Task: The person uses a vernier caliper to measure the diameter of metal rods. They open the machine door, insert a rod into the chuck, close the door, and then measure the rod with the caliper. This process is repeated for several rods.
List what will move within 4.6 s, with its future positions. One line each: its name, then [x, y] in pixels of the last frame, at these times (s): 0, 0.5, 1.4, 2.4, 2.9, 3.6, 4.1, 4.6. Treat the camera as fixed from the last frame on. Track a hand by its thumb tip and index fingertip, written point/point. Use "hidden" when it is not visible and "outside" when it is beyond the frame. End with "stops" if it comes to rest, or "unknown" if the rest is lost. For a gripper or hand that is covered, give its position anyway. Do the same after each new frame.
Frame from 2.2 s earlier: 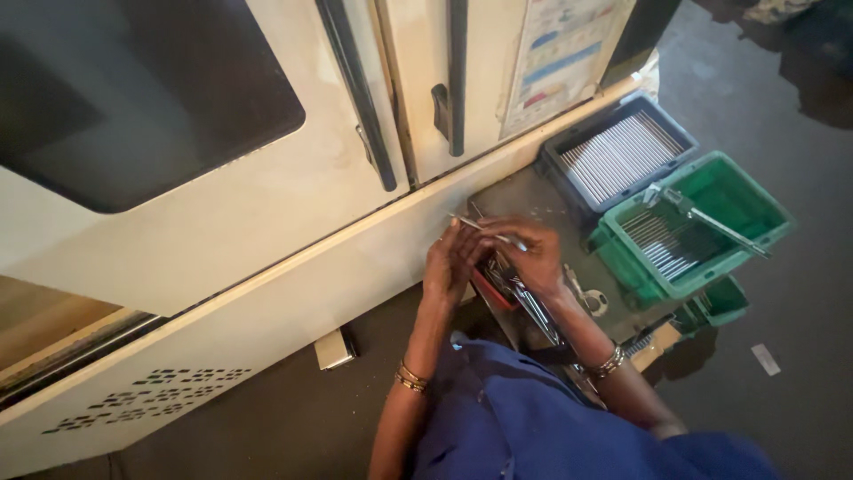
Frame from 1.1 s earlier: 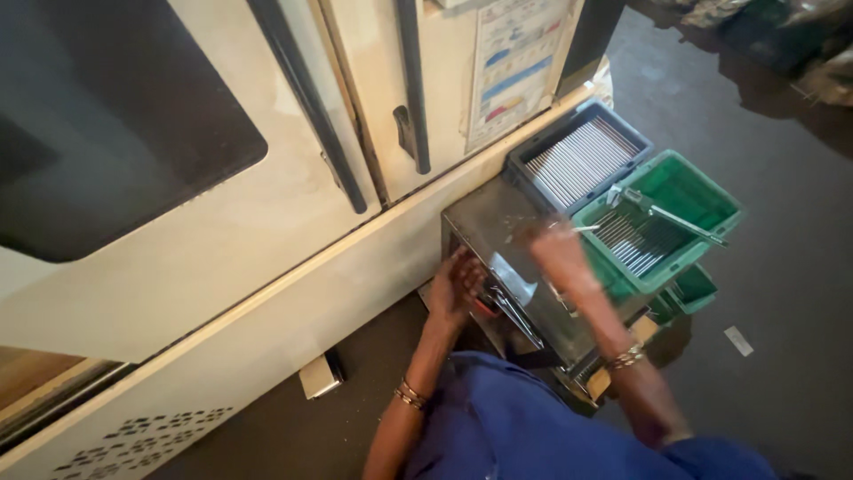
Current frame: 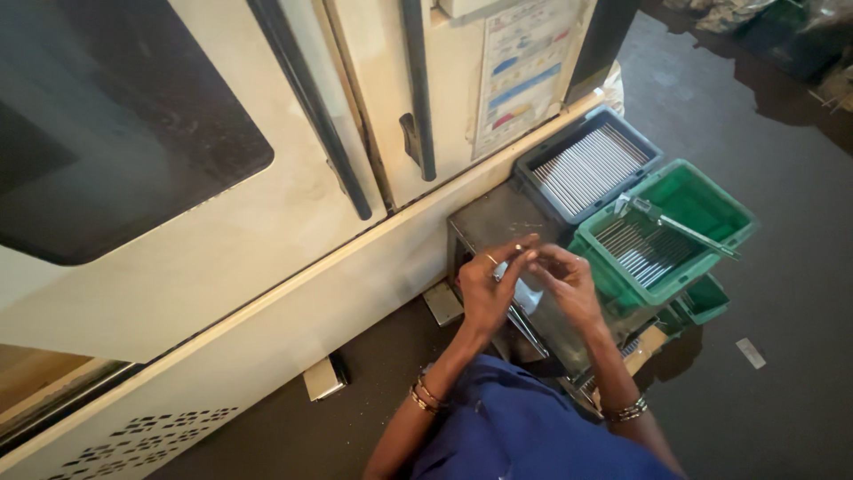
thin steel rod: [522, 251] [515, 258] [585, 148] [567, 168] [556, 180] hidden hidden hidden
left hand: [529, 255]/[528, 234] [515, 245]/[510, 232] [452, 211]/[460, 217] [479, 210]/[485, 218] [473, 211]/[480, 220] [477, 212]/[483, 216] stops
right hand: [530, 267]/[527, 256] [524, 276]/[520, 267] [592, 151]/[586, 150] [554, 161]/[560, 145] [535, 178]/[563, 151] [532, 177]/[552, 162] [546, 177]/[556, 175] [587, 140]/[597, 141]

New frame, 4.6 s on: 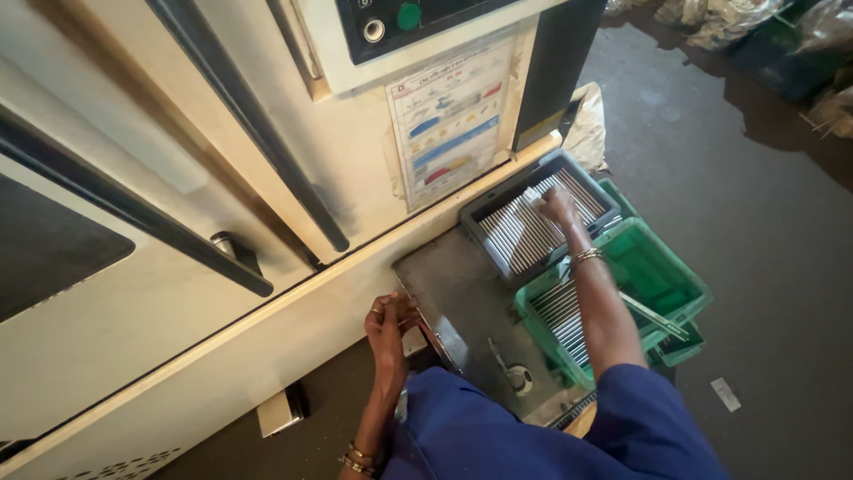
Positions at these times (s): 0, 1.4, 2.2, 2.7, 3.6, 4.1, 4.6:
left hand: [393, 295]/[401, 300] [400, 300]/[407, 301] [400, 298]/[410, 304] [389, 295]/[398, 298] [393, 298]/[399, 300] [387, 301]/[394, 305] [322, 283]/[333, 286]
right hand: [528, 200]/[539, 199] [528, 198]/[517, 176] [577, 204]/[584, 179] [580, 190]/[590, 173] [561, 209]/[550, 200] [554, 208]/[536, 180] [478, 293]/[475, 273]

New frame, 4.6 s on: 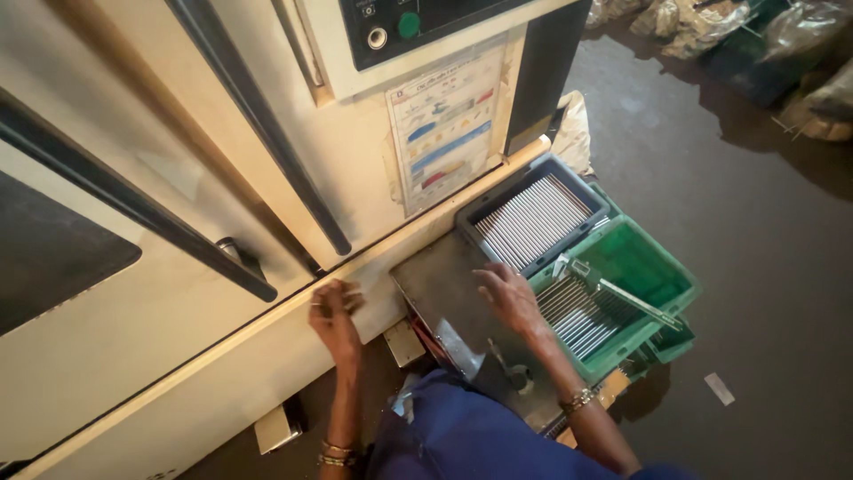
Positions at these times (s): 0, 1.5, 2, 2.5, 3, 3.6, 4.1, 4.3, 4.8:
left hand: [331, 283]/[341, 286] [154, 179]/[159, 231] [156, 176]/[176, 221] [158, 180]/[171, 226] [159, 187]/[172, 227] [159, 185]/[172, 237] [160, 189]/[171, 229] stops
right hand: [481, 290]/[476, 270] [511, 261]/[516, 252] [536, 200]/[543, 206] [552, 195]/[549, 192] [577, 186]/[583, 178] [586, 185]/[585, 187] [557, 182]/[542, 155] [558, 176]/[545, 161] [571, 195]/[564, 164]

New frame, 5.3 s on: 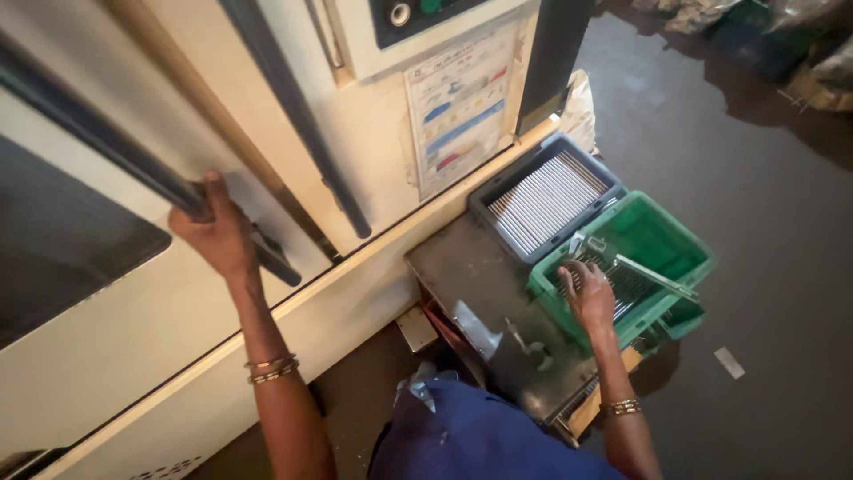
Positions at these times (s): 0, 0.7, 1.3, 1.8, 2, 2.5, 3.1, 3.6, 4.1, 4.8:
cream sliding machine door with window and black handle: [107, 247] [107, 247] [61, 236] [24, 269] outside outside outside outside outside outside
thin steel rod: hidden hidden hidden hidden hidden hidden hidden [4, 157] [23, 149] [56, 148]
left hand: [215, 175]/[226, 209] [223, 177]/[227, 211] [216, 188]/[221, 221] [145, 220]/[162, 259] [103, 241]/[124, 283] outside outside outside outside outside
right hand: [561, 269]/[566, 263] [560, 286]/[575, 300] [560, 299]/[555, 291] [556, 286]/[570, 294] [571, 284]/[600, 280] [591, 293]/[611, 295] [364, 292]/[366, 278] [64, 172]/[75, 167] [14, 133]/[25, 131] [68, 150]/[64, 139]

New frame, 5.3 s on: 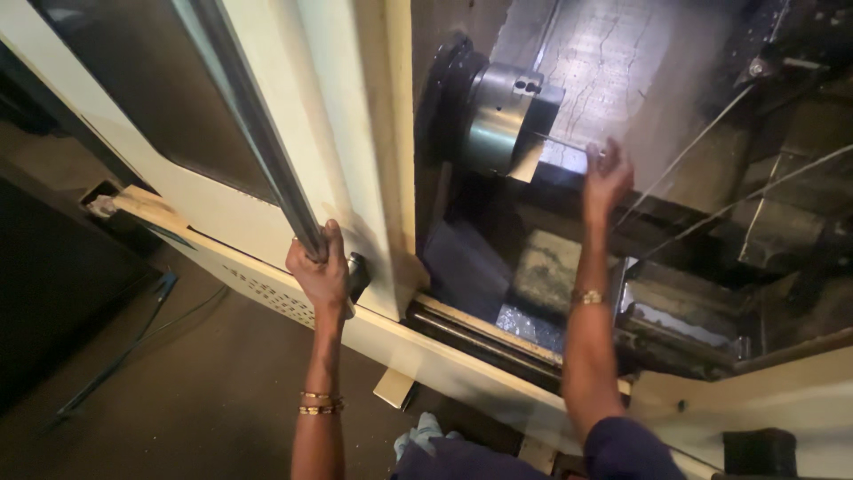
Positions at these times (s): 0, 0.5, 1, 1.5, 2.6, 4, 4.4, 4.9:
cream sliding machine door with window and black handle: [220, 160] [222, 158] [227, 163] [236, 167] [311, 195] [495, 214] [514, 227] [516, 243]
thin steel rod: [569, 145] [550, 137] [548, 136] [548, 135] [533, 150] hidden hidden hidden
left hand: [332, 223]/[334, 244] [328, 221]/[328, 249] [328, 222]/[327, 246] [332, 223]/[331, 245] [327, 214]/[317, 228] [665, 380]/[630, 395] [693, 387]/[660, 405] [698, 401]/[675, 408]
right hand: [590, 141]/[612, 132] [578, 137]/[582, 136] [558, 150]/[574, 137] [544, 161]/[574, 135] outside outside outside outside

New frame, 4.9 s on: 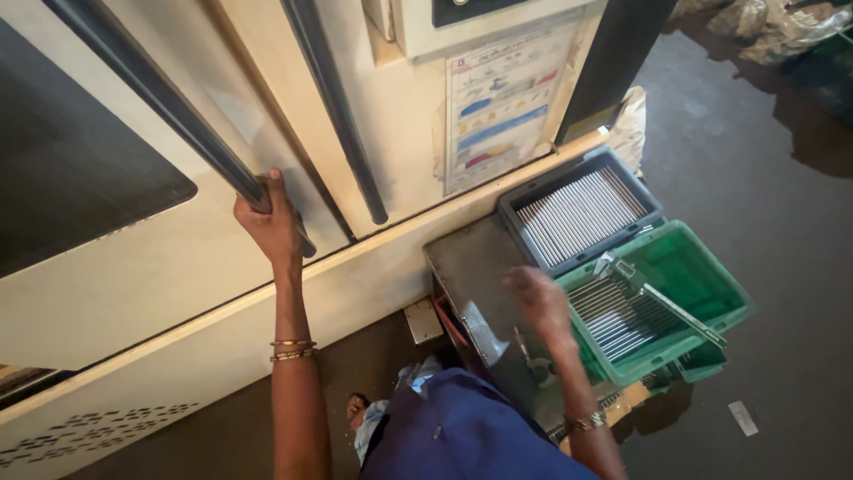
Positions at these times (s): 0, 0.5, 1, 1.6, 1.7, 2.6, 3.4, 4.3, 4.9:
bunch of steel rods: hidden hidden [621, 321] [623, 319] [622, 320] [632, 312] [634, 302] [600, 300] [519, 307]
left hand: [275, 170]/[280, 188] [277, 173]/[279, 197] [288, 171]/[286, 191] [287, 173]/[286, 188] [286, 173]/[284, 192] [293, 173]/[293, 200] [297, 169]/[292, 197] [300, 172]/[296, 196] [298, 169]/[295, 190]
right hand: [508, 283]/[508, 273] [589, 315]/[630, 310] [577, 312]/[616, 281] [579, 312]/[636, 293] [578, 311]/[634, 293] [582, 300]/[644, 292] [607, 284]/[628, 283] [572, 288]/[586, 314] [481, 269]/[506, 301]

